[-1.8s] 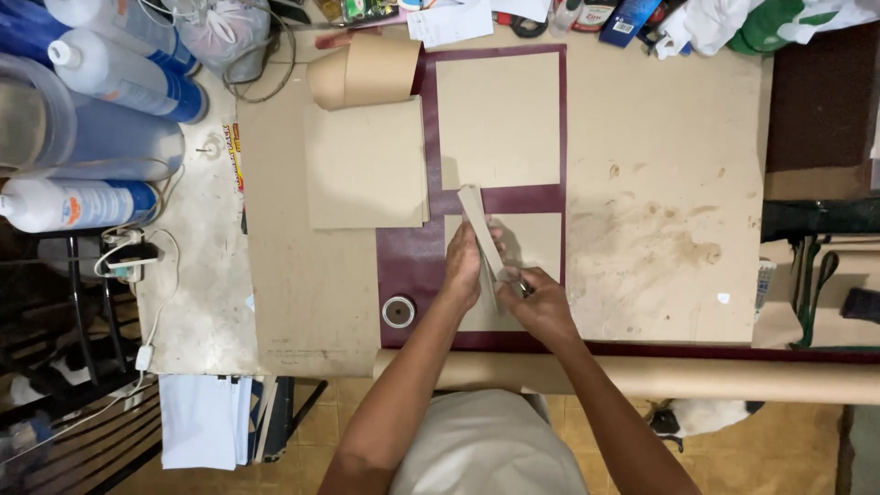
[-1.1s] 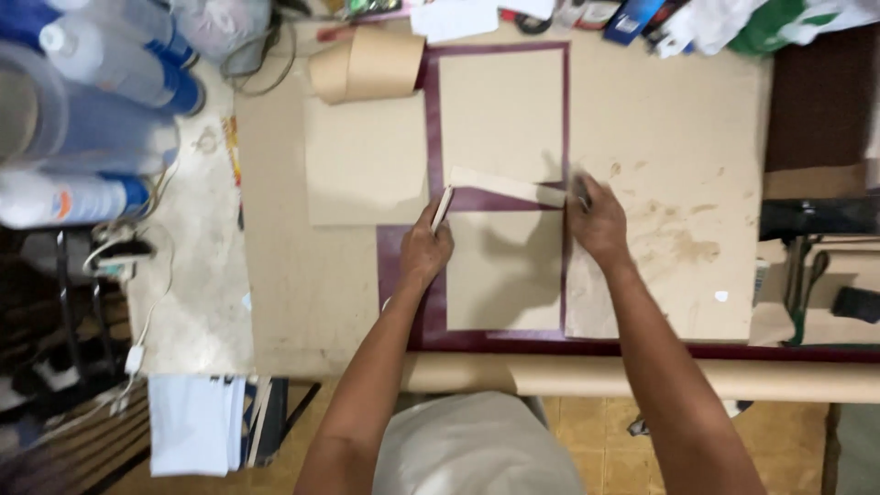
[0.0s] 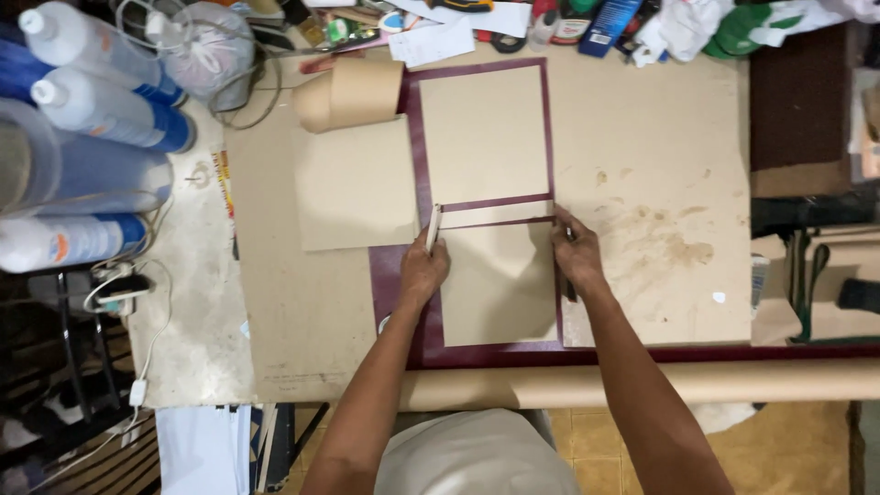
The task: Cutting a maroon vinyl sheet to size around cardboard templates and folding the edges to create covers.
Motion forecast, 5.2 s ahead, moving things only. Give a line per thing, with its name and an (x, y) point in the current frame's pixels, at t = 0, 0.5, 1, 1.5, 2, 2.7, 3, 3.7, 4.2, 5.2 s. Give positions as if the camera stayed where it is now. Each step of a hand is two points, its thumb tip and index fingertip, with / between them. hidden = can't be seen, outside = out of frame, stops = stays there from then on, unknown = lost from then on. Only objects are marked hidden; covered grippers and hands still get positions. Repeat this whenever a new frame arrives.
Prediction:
narrow cardboard strip: (432, 237) (426, 232) (427, 224) (426, 235) (425, 236) (434, 248) (433, 247) (433, 249) (427, 322) (429, 317)
utility knife: (569, 252) (566, 249) (564, 228) (560, 220) (559, 221) (569, 241) (568, 239) (570, 241) (585, 303) (577, 307)
left hand: (439, 241)/(436, 225) (439, 239)/(438, 224) (439, 224)/(429, 210) (441, 218)/(429, 201) (439, 218)/(431, 200) (441, 256)/(438, 226) (438, 256)/(436, 225) (437, 256)/(435, 228) (434, 320)/(434, 327) (438, 330)/(439, 320)
right hand: (556, 226)/(555, 207) (554, 232)/(550, 210) (550, 210)/(549, 188) (549, 216)/(547, 189) (549, 215)/(547, 189) (557, 228)/(552, 212) (556, 233)/(551, 214) (556, 231)/(551, 213) (560, 306)/(562, 301) (553, 306)/(556, 303)

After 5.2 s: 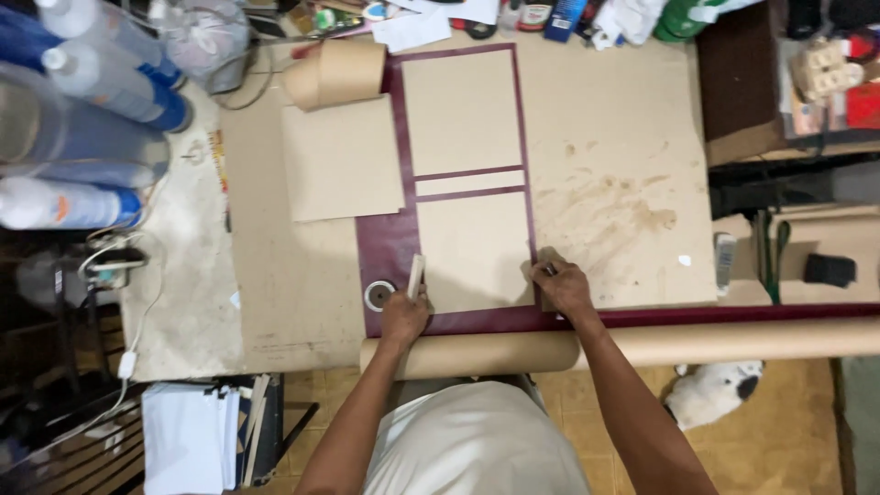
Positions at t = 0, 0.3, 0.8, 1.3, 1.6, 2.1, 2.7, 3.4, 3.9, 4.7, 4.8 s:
narrow cardboard strip: (414, 286) (408, 289) (401, 184) (384, 158) (380, 131) (361, 63) (353, 49) (356, 48) (359, 49) stops
utility knife: (553, 272) (565, 269) (547, 359) (479, 374) (466, 349) (389, 129) (390, 80) (390, 85) (387, 77) (401, 139) (404, 148)
curled brown paper-backed sheet: (334, 76) (334, 76) (334, 76) (334, 76) (334, 76) (313, 31) outside stops
left hand: (422, 297)/(423, 290) (415, 294)/(415, 294) (405, 177)/(413, 167) (389, 166)/(387, 143) (378, 141)/(377, 114) (368, 71)/(360, 62) (373, 52)/(348, 58) (375, 51)/(351, 54) (376, 52)/(351, 55) (383, 53)/(357, 59) (384, 54)/(357, 58)
right hand: (530, 271)/(534, 271) (545, 268)/(548, 269) (542, 341)/(547, 334) (475, 364)/(481, 351) (461, 351)/(468, 337) (385, 148)/(399, 122) (390, 94)/(396, 69) (391, 100)/(396, 75) (392, 100)/(395, 74) (405, 165)/(405, 132) (407, 176)/(409, 143)

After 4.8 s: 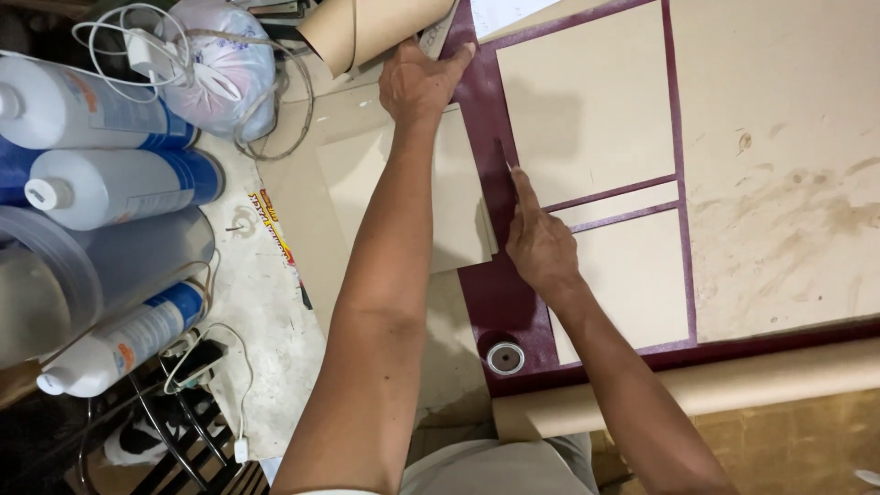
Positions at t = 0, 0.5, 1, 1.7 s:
narrow cardboard strip: (435, 39) (429, 54) (453, 123) (455, 225)
utility knife: (513, 179) (523, 224) (523, 237) (531, 273)
left hand: (470, 47)/(422, 52) (472, 49)/(428, 57) (466, 136)/(442, 127) (503, 245)/(455, 228)
right hand: (521, 215)/(520, 172) (531, 257)/(531, 218) (527, 273)/(529, 233) (536, 305)/(537, 271)

